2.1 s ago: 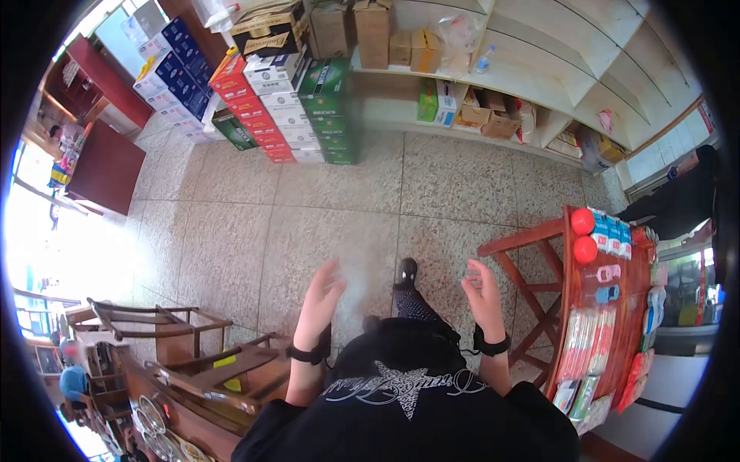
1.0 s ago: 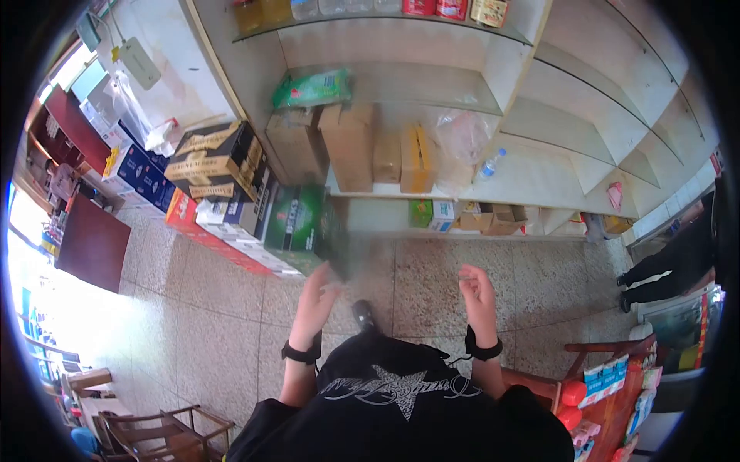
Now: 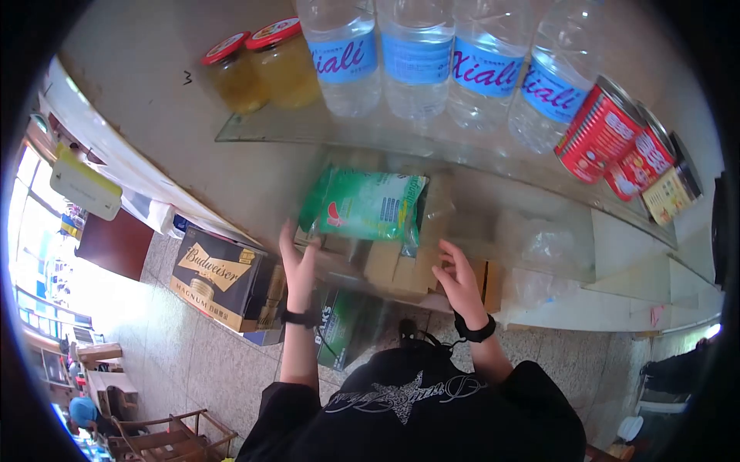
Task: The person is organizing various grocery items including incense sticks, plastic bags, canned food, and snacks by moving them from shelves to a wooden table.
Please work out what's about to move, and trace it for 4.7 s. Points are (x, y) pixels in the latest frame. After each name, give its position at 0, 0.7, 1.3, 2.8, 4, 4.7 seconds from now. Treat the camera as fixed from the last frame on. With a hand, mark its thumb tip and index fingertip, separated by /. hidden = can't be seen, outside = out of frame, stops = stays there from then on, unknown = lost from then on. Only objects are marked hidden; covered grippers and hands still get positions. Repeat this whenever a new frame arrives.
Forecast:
green plastic packet: (364, 204) (398, 266) (449, 449) outside outside hidden
left hand: (312, 237)/(288, 218) (358, 273)/(365, 255) (436, 426)/(443, 418) unknown
right hand: (436, 267)/(443, 239) (401, 315)/(407, 312) outside unknown

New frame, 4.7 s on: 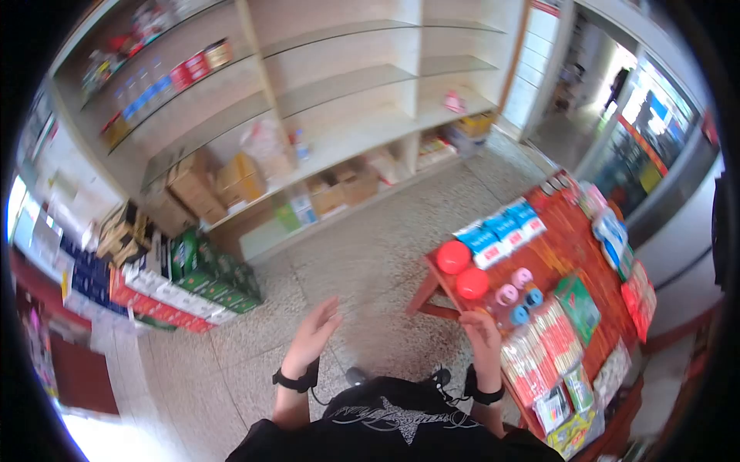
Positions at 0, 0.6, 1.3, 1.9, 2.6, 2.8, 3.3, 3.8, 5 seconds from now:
black-lidded jar with yellow label: (217, 53) (217, 53) (217, 53) (217, 53) (217, 53) (217, 53) (219, 48) (221, 64) (269, 123)
left hand: (339, 316)/(334, 295) (227, 338)/(222, 326) (225, 215)/(219, 207) (210, 149)/(208, 144) (212, 103)/(209, 99) (218, 68)/(210, 58) (222, 60)/(206, 51) (215, 77)/(202, 61) (249, 138)/(273, 104)
right hand: (468, 323)/(467, 313) (293, 287)/(290, 278) (289, 150)/(286, 151) (268, 110)/(266, 112) (250, 81)/(250, 80) (235, 61)/(236, 49) (223, 57)/(230, 37) (217, 77)/(234, 61) (244, 136)/(279, 128)

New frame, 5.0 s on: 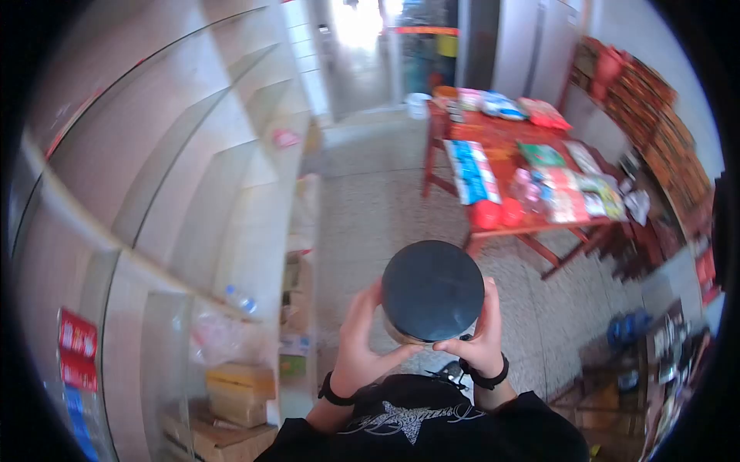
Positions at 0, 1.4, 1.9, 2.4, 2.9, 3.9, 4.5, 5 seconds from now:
black-lidded jar with yellow label: (430, 295) (656, 223) (671, 222) (676, 208) (662, 169) (640, 140) (610, 150) (595, 148)
left hand: (419, 342)/(384, 277) (647, 229)/(652, 202) (667, 227)/(668, 206) (673, 213)/(671, 196) (662, 176)/(657, 158) (644, 149)/(637, 136) (615, 154)/(604, 151) (600, 153)/(595, 153)
right hand: (429, 345)/(462, 279) (651, 232)/(659, 238) (672, 231)/(673, 238) (677, 216)/(678, 218) (663, 179)/(664, 171) (645, 150)/(637, 137) (616, 155)/(605, 143) (600, 152)/(587, 142)

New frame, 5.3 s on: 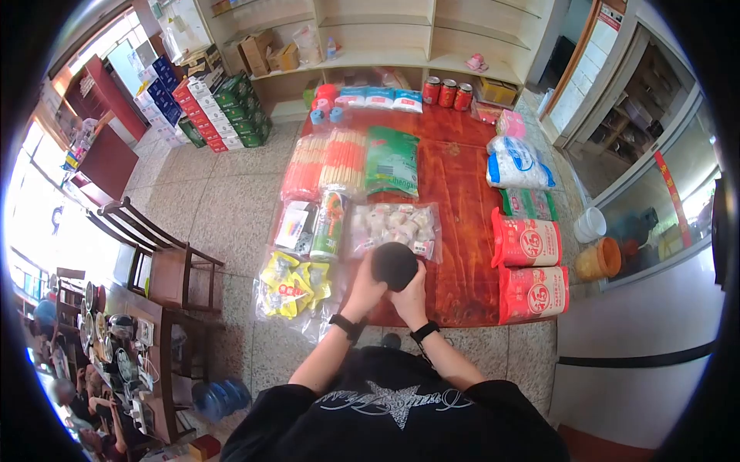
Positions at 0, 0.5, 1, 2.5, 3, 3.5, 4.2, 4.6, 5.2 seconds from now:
black-lidded jar with yellow label: (394, 267) (388, 280) (379, 281) (379, 281) (379, 281) hidden hidden hidden hidden
left hand: (381, 278)/(373, 243) (378, 294)/(365, 257) (331, 317)/(321, 282) (149, 193)/(148, 180) (167, 133)/(169, 122) (187, 102)/(189, 94) (227, 56)/(227, 51) (236, 30)/(237, 25) (255, 16)/(258, 12)
right hand: (382, 282)/(417, 255) (384, 296)/(409, 264) (371, 297)/(412, 277) (174, 167)/(174, 169) (191, 126)/(193, 126) (211, 86)/(213, 87) (250, 43)/(250, 44) (258, 22)/(259, 23) (274, 11)/(278, 8)

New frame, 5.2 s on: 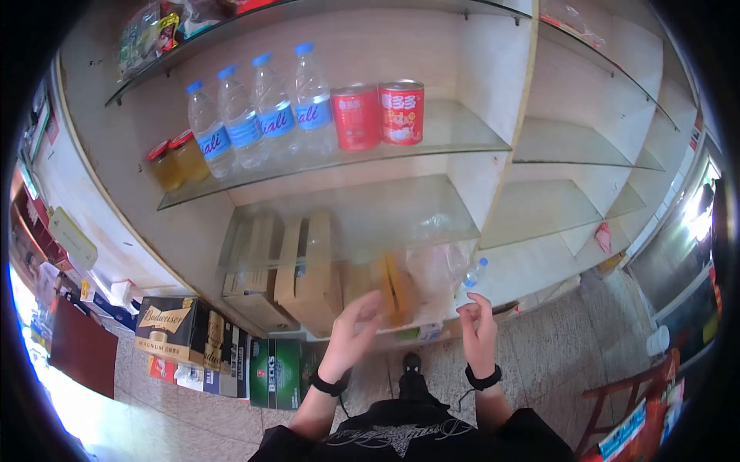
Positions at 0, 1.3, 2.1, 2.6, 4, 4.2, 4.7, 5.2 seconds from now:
red pull-tab food can: (401, 113) (398, 120) (393, 125) (392, 125) (455, 295) (484, 358) outside hidden
left hand: (375, 318)/(375, 291) (424, 158)/(402, 118) (365, 369)/(366, 364) (363, 367)/(362, 364) (435, 299)/(449, 265) (468, 361)/(489, 332) outside unknown
right hand: (463, 310)/(470, 293) (417, 127)/(431, 91) (403, 130)/(427, 94) (404, 129)/(427, 94) (445, 307)/(489, 277) (477, 372)/(517, 357) unknown

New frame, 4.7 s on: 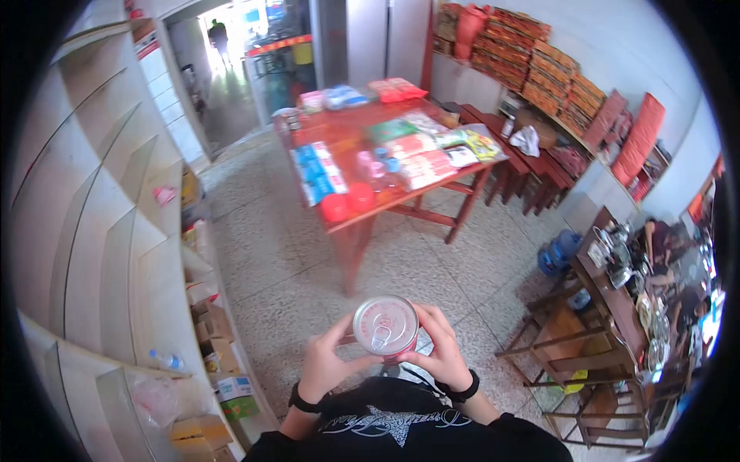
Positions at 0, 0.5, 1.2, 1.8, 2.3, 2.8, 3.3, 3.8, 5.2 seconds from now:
red pull-tab food can: (386, 329) (504, 264) (529, 163) (560, 139) (552, 124) (532, 106) (516, 92) (485, 84) (449, 103)
left hand: (380, 351)/(360, 307) (503, 272)/(501, 237) (525, 164)/(521, 145) (560, 140)/(553, 128) (554, 123)/(546, 115) (536, 105)/(525, 100) (523, 92)/(509, 88) (492, 83)/(479, 82) (469, 104)/(464, 107)
right hand: (396, 356)/(408, 300) (501, 286)/(523, 255) (530, 170)/(539, 160) (562, 147)/(566, 138) (555, 131)/(556, 125) (537, 110)/(533, 104) (523, 95)/(513, 88) (491, 85)/(479, 79) (453, 97)/(445, 106)

